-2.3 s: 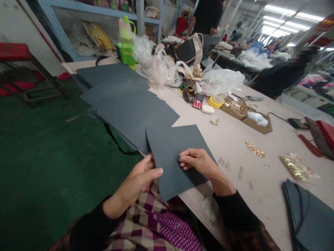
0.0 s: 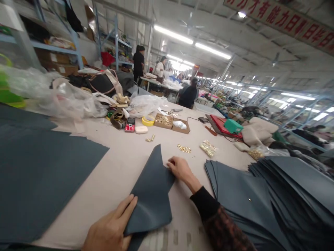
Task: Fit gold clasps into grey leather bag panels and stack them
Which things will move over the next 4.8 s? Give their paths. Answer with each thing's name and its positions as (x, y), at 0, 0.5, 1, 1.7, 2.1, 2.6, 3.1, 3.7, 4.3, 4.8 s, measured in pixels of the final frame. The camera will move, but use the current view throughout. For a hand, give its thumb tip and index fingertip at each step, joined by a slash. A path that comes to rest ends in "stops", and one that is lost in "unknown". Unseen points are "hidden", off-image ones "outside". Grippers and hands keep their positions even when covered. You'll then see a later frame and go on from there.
grey leather panel: (151, 192) (149, 192) (150, 193) (150, 195) (151, 195) (149, 197) (158, 191) (240, 187) stops
small gold clasp: hidden hidden hidden hidden hidden hidden (145, 200) (249, 197) hidden hidden
right hand: (169, 164)/(168, 163) (185, 152)/(184, 152) (185, 150)/(184, 152) (133, 199)/(131, 205) (134, 199)/(132, 203) (131, 201)/(134, 197) (172, 185)/(174, 167) (251, 191)/(250, 181) (117, 233)/(108, 245) (46, 195)/(44, 196)

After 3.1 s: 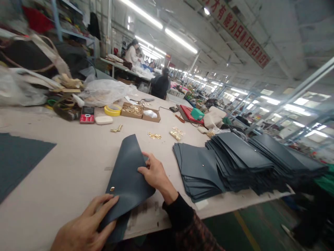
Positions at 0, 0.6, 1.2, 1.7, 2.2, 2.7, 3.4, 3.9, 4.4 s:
grey leather panel: (127, 178) (203, 157) stops
grey leather panel: (18, 160) (18, 160) (18, 160) (18, 160) outside (0, 241) (104, 187) (119, 180) (122, 177)
small gold clasp: (112, 189) (205, 162) stops
small gold clasp: hidden hidden hidden (22, 189) (18, 209) (13, 232) hidden hidden hidden
left hand: (112, 214)/(118, 198) (114, 218)/(122, 191) (70, 231)/(69, 194) outside outside outside (67, 229)/(87, 194) (82, 223)/(103, 190) (87, 228)/(106, 192)
right hand: (140, 169)/(143, 152) (203, 160)/(203, 153) (74, 224)/(63, 238) outside (37, 228)/(35, 237) outside (98, 184)/(102, 183) (155, 140)/(153, 140) (155, 138)/(153, 140)

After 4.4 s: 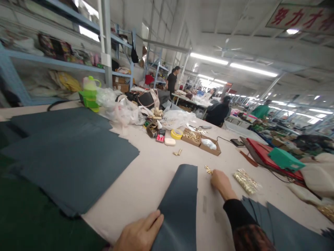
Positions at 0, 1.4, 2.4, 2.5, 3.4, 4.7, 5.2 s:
grey leather panel: (178, 209) (176, 218) (205, 220) (240, 227) (286, 238) stops
small gold clasp: hidden hidden (186, 218) (224, 224) outside stops
right hand: (215, 175)/(212, 176) (160, 215)/(158, 217) (227, 217)/(232, 190) (275, 231)/(281, 203) outside (242, 227)/(233, 222) (171, 217)/(162, 218)

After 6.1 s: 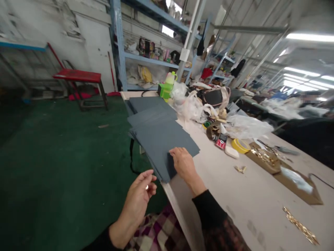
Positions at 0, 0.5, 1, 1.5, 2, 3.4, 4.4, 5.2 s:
grey leather panel: (164, 145) (198, 195) (192, 199) (197, 202) (227, 221) (238, 235) (243, 233) (249, 236)
small gold clasp: hidden hidden (197, 205) (195, 201) hidden hidden hidden (220, 218)
left hand: (154, 175)/(152, 171) (174, 208)/(170, 210) (188, 206)/(184, 211) (192, 205)/(190, 209) (202, 229)/(216, 214) (200, 235)/(220, 224) (208, 242)/(219, 234) (211, 231)/(220, 227)
right hand: (173, 153)/(170, 154) (203, 220)/(198, 225) (197, 204)/(198, 205) (192, 200)/(194, 201) (222, 212)/(224, 215) (316, 236)/(311, 240) (222, 220)/(219, 223) (229, 218)/(238, 217)

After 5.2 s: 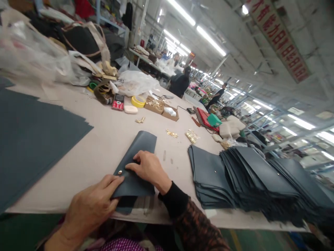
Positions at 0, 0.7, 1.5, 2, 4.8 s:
grey leather panel: (136, 167) (197, 156) (212, 165) stops
grey leather panel: (37, 146) (37, 146) (37, 146) outside (144, 170)
small gold clasp: (120, 172) (194, 158) hidden hidden (217, 171)
right hand: (127, 166)/(135, 159) (224, 157)/(223, 148) (107, 202)/(98, 210) outside (174, 135)/(172, 138)

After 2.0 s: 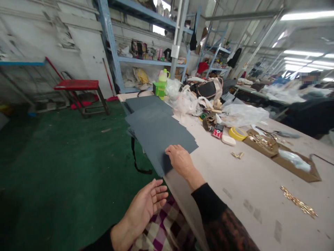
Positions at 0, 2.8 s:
grey leather panel: (164, 141) (240, 220)
left hand: (157, 181)/(163, 182) (208, 222)/(227, 211)
right hand: (170, 154)/(167, 155) (316, 208)/(306, 208)

